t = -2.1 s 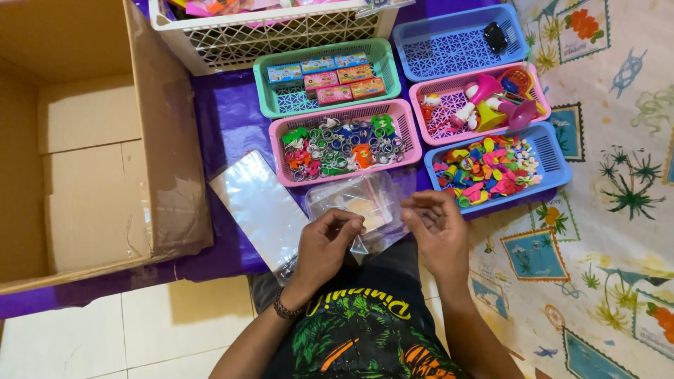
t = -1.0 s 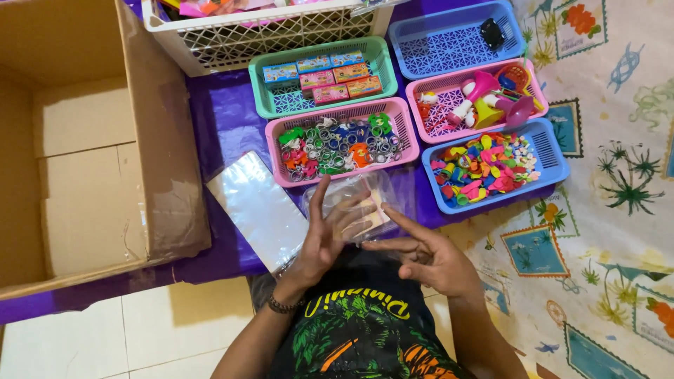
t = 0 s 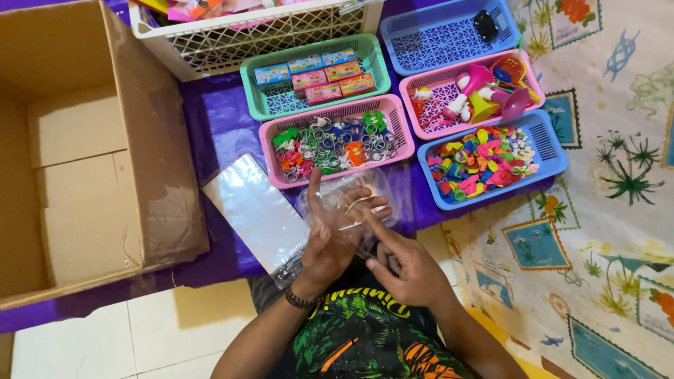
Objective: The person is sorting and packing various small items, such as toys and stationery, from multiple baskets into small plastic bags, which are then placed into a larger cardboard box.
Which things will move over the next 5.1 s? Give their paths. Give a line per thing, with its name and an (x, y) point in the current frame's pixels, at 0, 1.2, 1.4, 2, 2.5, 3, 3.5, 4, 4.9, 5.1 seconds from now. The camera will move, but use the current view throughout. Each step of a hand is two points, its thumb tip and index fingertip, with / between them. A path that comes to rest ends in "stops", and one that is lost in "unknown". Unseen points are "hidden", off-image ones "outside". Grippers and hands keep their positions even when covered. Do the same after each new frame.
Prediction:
small clear plastic bag: (345, 216) (346, 222) (368, 218) (449, 195) (426, 209) (427, 210) (425, 215) (426, 215) (420, 212) (422, 212)
green balloon: hidden hidden hidden hidden (484, 193) (485, 196) (500, 205) (501, 206) (457, 219) (454, 217)
left hand: (324, 231)/(315, 169) (318, 193)/(323, 176) (344, 182)/(353, 170) (440, 155)/(441, 156) (405, 170)/(417, 158) (405, 170)/(424, 150) (399, 171)/(427, 148) (400, 173)/(427, 149) (400, 175)/(414, 153) (402, 174)/(418, 155)
right hand: (374, 258)/(369, 213) (447, 223)/(445, 211) (486, 199)/(489, 190) (460, 195)/(464, 188) (488, 196)/(486, 185) (496, 204)/(495, 193) (497, 207)/(515, 209) (509, 215)/(511, 201) (451, 226)/(455, 221) (450, 227)/(454, 219)

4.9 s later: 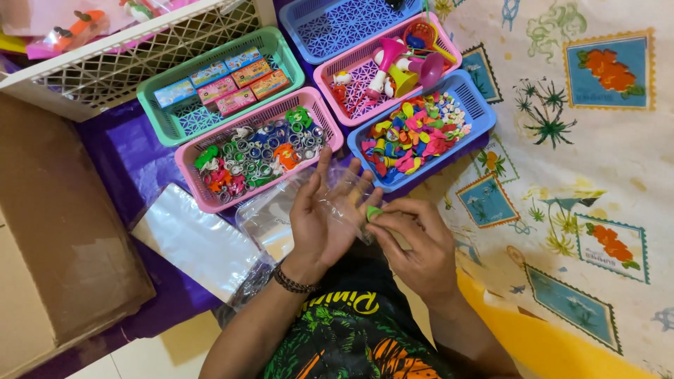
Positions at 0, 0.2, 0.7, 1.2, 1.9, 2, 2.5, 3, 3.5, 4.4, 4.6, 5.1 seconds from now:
green balloon: (373, 213) (369, 212) (339, 183) (328, 177) (329, 174) (329, 174) (333, 176) (333, 178) (338, 182) (334, 178) stops
pink balloon: hidden hidden hidden hidden (410, 123) (411, 122) (418, 143) (411, 149) (360, 212) (342, 188) stops
pink balloon: hidden hidden hidden hidden hidden hidden hidden hidden hidden hidden (406, 155) (430, 183)
right hand: (370, 221)/(370, 216) (368, 221)/(368, 215) (375, 219)/(365, 201) (423, 194)/(418, 187) (414, 117)/(418, 113) (416, 117)/(418, 112) (429, 145)/(430, 136) (420, 149)/(425, 142) (361, 218)/(365, 205) (399, 160)/(397, 155) (408, 155)/(410, 144) (431, 184)/(431, 175)

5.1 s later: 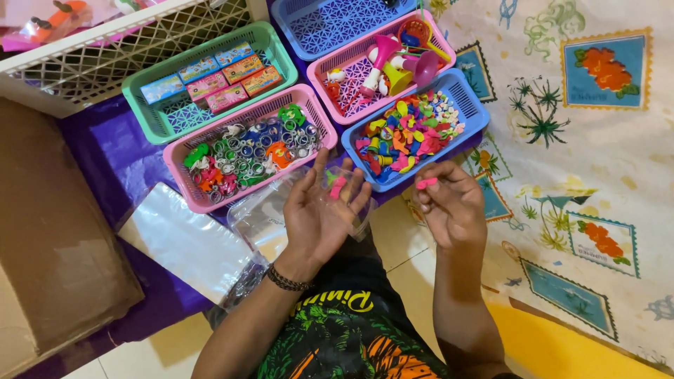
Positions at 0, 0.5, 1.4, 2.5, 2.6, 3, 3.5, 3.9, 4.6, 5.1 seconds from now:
green balloon: (331, 177) (332, 180) (330, 178) (332, 181) (333, 181) (335, 180) (333, 182) (340, 182) stops
pink balloon: (337, 187) (338, 189) (336, 186) (340, 186) (341, 186) (343, 186) (342, 187) (346, 189) stops
pink balloon: (427, 183) (369, 220) (340, 192) (344, 191) (345, 191) (346, 191) (344, 192) (350, 194) stops
red balloon: hidden hidden hidden (438, 144) (437, 146) (438, 155) (432, 175) (380, 234) (353, 207) (353, 205)
left hand: (313, 172)/(327, 149) (314, 173)/(328, 151) (312, 181)/(325, 148) (313, 175)/(327, 152) (313, 175)/(327, 151) (316, 175)/(330, 152) (314, 175)/(329, 153) (318, 175)/(337, 156) (321, 175)/(343, 150) (319, 173)/(341, 150)
right hand: (428, 184)/(428, 175) (365, 220)/(368, 218) (398, 213)/(364, 193) (426, 147)/(439, 142) (429, 146)/(435, 144) (447, 154)/(445, 153) (440, 181)/(444, 170) (382, 233)/(387, 224) (371, 219)/(360, 210) (440, 130)/(444, 126)

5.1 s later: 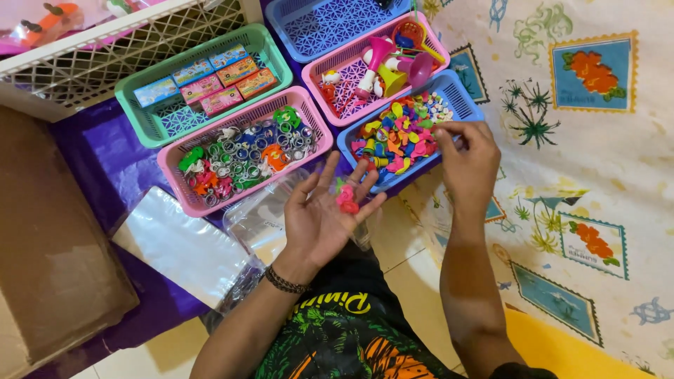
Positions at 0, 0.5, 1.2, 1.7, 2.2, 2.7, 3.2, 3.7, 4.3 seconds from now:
blue balloon: hidden hidden (411, 146) (409, 153) (410, 170) (398, 189) (404, 201) (400, 230) (355, 200)
right hand: (435, 132)/(439, 127) (413, 119)/(418, 116) (403, 151)/(405, 134) (410, 161)/(416, 152) (409, 177)/(410, 165) (403, 199)/(398, 187) (401, 207)/(398, 196) (392, 224)/(400, 222) (403, 200)/(384, 208)

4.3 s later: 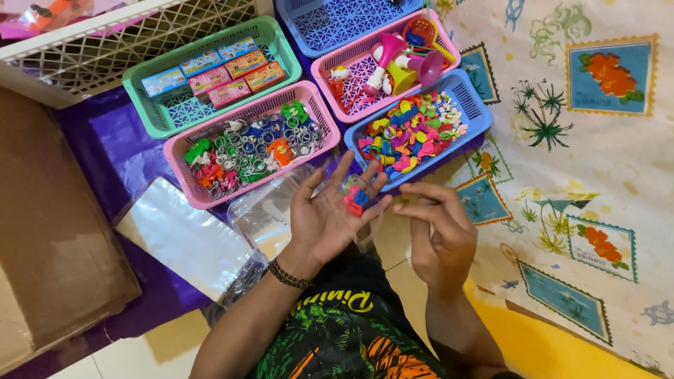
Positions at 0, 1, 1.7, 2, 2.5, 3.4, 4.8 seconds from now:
yellow balloon: hidden hidden (409, 203) (401, 215) (411, 206) (404, 213) (340, 190)
right hand: (411, 199)/(392, 207) (407, 128)/(407, 117) (411, 196)/(415, 189) (407, 213)/(411, 206) (419, 206)/(408, 195) (402, 219)/(406, 208) (413, 128)/(414, 122)

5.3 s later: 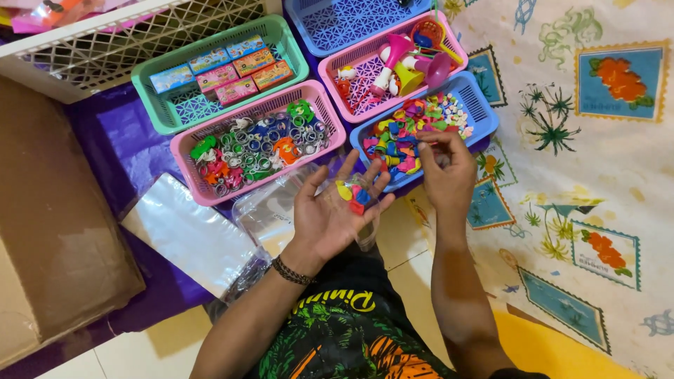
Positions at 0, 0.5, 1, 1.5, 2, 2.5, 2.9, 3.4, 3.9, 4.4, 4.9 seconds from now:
blue balloon: hidden (423, 177) (424, 181) (461, 191) (434, 227) (392, 227) (352, 200) stops
right hand: (421, 145)/(421, 139) (429, 166)/(434, 158) (427, 192)/(430, 173) (476, 187)/(462, 186) (430, 225)/(438, 220) (396, 228)/(399, 226) (396, 222)/(381, 212) (432, 178)/(412, 167) (411, 137)/(407, 129) (416, 137)/(413, 131) (422, 109)/(425, 106)

